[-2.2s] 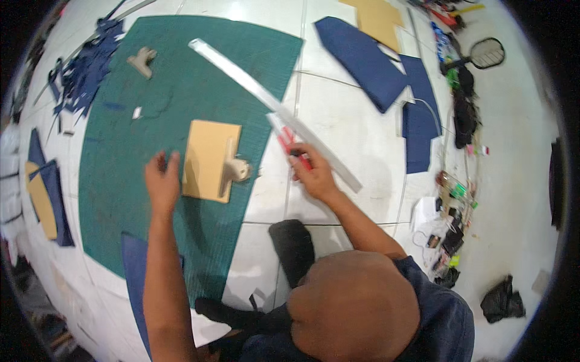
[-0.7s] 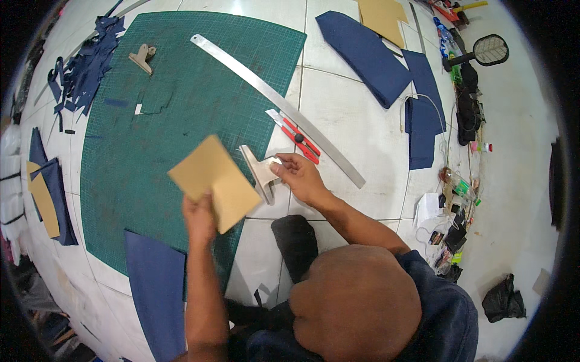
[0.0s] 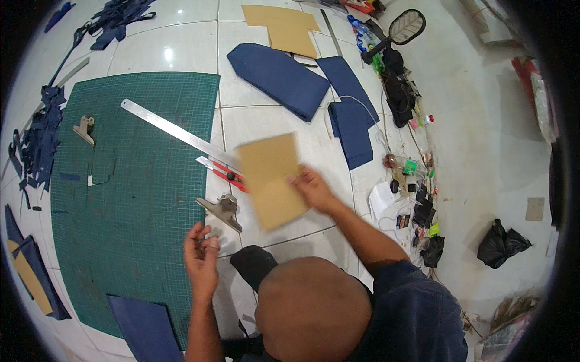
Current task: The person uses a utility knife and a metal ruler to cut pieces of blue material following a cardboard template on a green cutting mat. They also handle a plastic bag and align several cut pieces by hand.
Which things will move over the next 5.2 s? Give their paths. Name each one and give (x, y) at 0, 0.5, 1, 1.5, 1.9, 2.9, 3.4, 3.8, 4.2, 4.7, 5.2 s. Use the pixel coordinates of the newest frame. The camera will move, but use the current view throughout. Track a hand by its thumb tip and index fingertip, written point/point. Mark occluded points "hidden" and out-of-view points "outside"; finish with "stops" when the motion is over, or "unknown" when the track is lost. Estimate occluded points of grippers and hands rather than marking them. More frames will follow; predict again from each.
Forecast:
cardboard template stacked with blue cut pieces: (273, 180) (341, 156) (356, 136) (358, 144) (358, 146) hidden hidden hidden hidden hidden hidden
long folded blue sheet: (145, 329) (145, 329) (145, 329) (145, 329) (145, 329) (145, 329) outside outside outside (142, 361) outside
left hand: (210, 241)/(199, 225) (165, 242)/(163, 237) (182, 246)/(180, 241) (182, 244)/(181, 240) (184, 244)/(183, 240) outside (136, 332)/(124, 328) (128, 315)/(122, 314) (130, 313)/(126, 311) (120, 287)/(115, 285) (151, 317)/(132, 319)
right hand: (288, 180)/(284, 175) (351, 156)/(345, 153) (364, 139)/(358, 138) (366, 147)/(371, 149) (378, 149)/(381, 153) (228, 50)/(232, 48) (145, 197)/(140, 183) (184, 193)/(181, 178) (192, 204)/(189, 192) (189, 206)/(185, 194) (192, 261)/(184, 253)

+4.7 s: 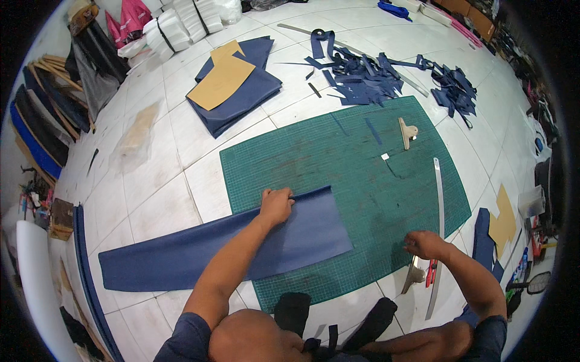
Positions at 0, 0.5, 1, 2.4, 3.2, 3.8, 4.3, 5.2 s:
long folded blue sheet: (237, 244) (235, 246) (226, 249) (226, 258) stops
clear plastic bag of templates: (137, 136) (137, 136) (137, 136) (137, 136) (137, 136) (137, 136) (167, 138) (209, 172)
left hand: (292, 203)/(288, 196) (275, 242)/(263, 221) (280, 253)/(262, 231) (277, 252)/(261, 230) (179, 189)/(171, 184) (151, 159)/(143, 156) (195, 151)/(185, 137) (169, 156)/(169, 158)
right hand: (407, 250)/(409, 242) (378, 272)/(380, 263) (368, 289)/(365, 280) (370, 279)/(367, 267) (233, 171)/(236, 157) (234, 178)/(240, 163) (234, 178)/(240, 163) (247, 150)/(249, 145)

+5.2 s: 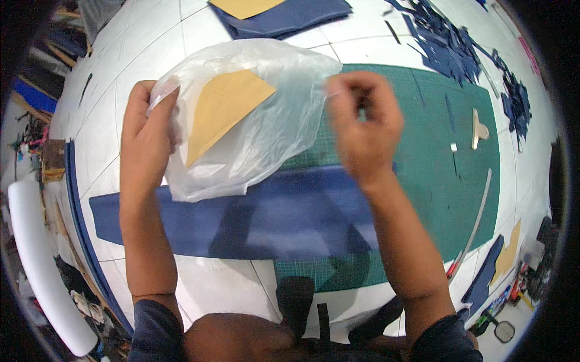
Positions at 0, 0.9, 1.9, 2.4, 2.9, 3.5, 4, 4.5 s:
clear plastic bag of templates: (240, 118) (315, 228) (333, 211) (331, 204) (329, 259) (315, 229) (326, 237) (335, 238)
small cardboard template: hidden hidden hidden hidden hidden (379, 256) (317, 222) hidden
left hand: (168, 89)/(168, 89) (311, 233)/(272, 212) (261, 161)/(246, 146) (260, 166)/(259, 155) (188, 204)/(203, 192) (243, 205)/(239, 187) (258, 216)/(261, 195) (267, 210)/(267, 189)
right hand: (318, 95)/(320, 85) (326, 223)/(324, 219) (316, 204)/(313, 189) (367, 238)/(362, 225) (365, 245)/(360, 229) (375, 262)/(365, 254) (319, 246)/(326, 217) (318, 249)/(332, 226)

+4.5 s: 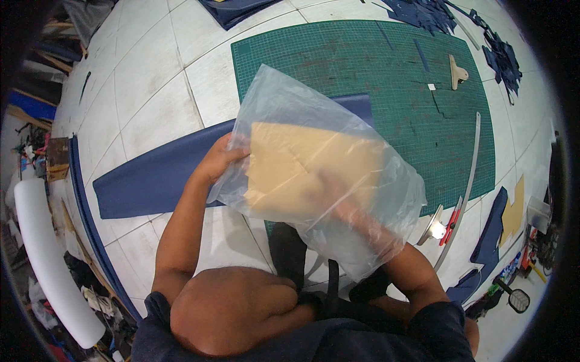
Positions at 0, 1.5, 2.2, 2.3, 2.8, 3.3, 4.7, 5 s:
clear plastic bag of templates: (315, 172) (268, 137) (193, 112) (174, 106) (205, 100) stops
cardboard template with handwriting: hidden (342, 144) (370, 124) (384, 121) (424, 151) (421, 151) (421, 151) (420, 139)
small cardboard template: hidden (361, 168) (395, 165) (403, 158) (428, 183) stops
long metal ruler: (469, 188) (469, 188) (469, 188) (469, 188) (469, 188) (469, 188) (350, 150) (339, 156)
left hand: (249, 153)/(250, 138) (197, 135)/(195, 127) (138, 124)/(129, 120) (122, 123)/(107, 120) (262, 117)/(247, 87) (282, 102)/(276, 75) (320, 131)/(314, 107) (333, 143)/(322, 106)
right hand: (305, 194)/(318, 173) (354, 139)/(354, 123) (400, 141)/(399, 139) (412, 142)/(410, 142) (438, 163)/(441, 168) (458, 240)/(463, 240) (357, 206)/(361, 212) (423, 146)/(436, 145)

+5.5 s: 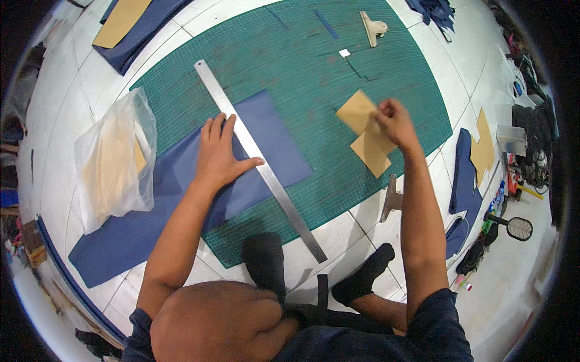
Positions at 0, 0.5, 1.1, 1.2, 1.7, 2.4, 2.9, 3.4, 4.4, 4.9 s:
cardboard template with handwriting: (364, 118) (281, 135) (269, 137) (269, 137) (265, 138) (267, 138) (271, 138) (269, 138) stops
left hand: (259, 161)/(229, 117) (261, 161)/(229, 115) (255, 165)/(230, 116) (254, 165)/(230, 117) (253, 165)/(229, 117) (260, 159)/(228, 116) (250, 168)/(228, 116) (239, 173)/(228, 117) (253, 170)/(229, 118) (252, 170)/(228, 118)
right hand: (372, 113)/(379, 108) (287, 121)/(292, 115) (277, 126)/(285, 120) (277, 127)/(284, 120) (274, 128)/(282, 120) (277, 135)/(282, 119) (281, 132)/(290, 118) (283, 220)/(290, 202) (273, 149)/(287, 130) (276, 140)/(287, 129)

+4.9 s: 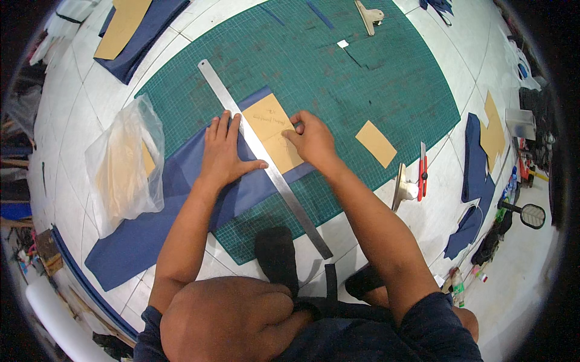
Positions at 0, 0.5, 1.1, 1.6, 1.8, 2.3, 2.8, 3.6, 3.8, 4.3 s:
red utility knife: (422, 173) (422, 173) (422, 173) (422, 173) (422, 173) (422, 173) (422, 173) (424, 170) (429, 153) (251, 124)
cardboard template with handwriting: (274, 133) (275, 130) (272, 130) (287, 133) (317, 170) (305, 186) (305, 185) (369, 158) stops
long metal ruler: (264, 159) (264, 159) (264, 158) (263, 158) (264, 158) (264, 159) (264, 161) (265, 158) (262, 158) (259, 149)
right hand: (285, 134)/(295, 123) (286, 121)/(290, 110) (283, 121)/(286, 106) (297, 122)/(299, 114) (327, 158)/(325, 148) (314, 171)/(317, 155) (313, 175)/(317, 158) (416, 174)/(427, 171) (417, 154)/(424, 155) (260, 148)/(267, 136)

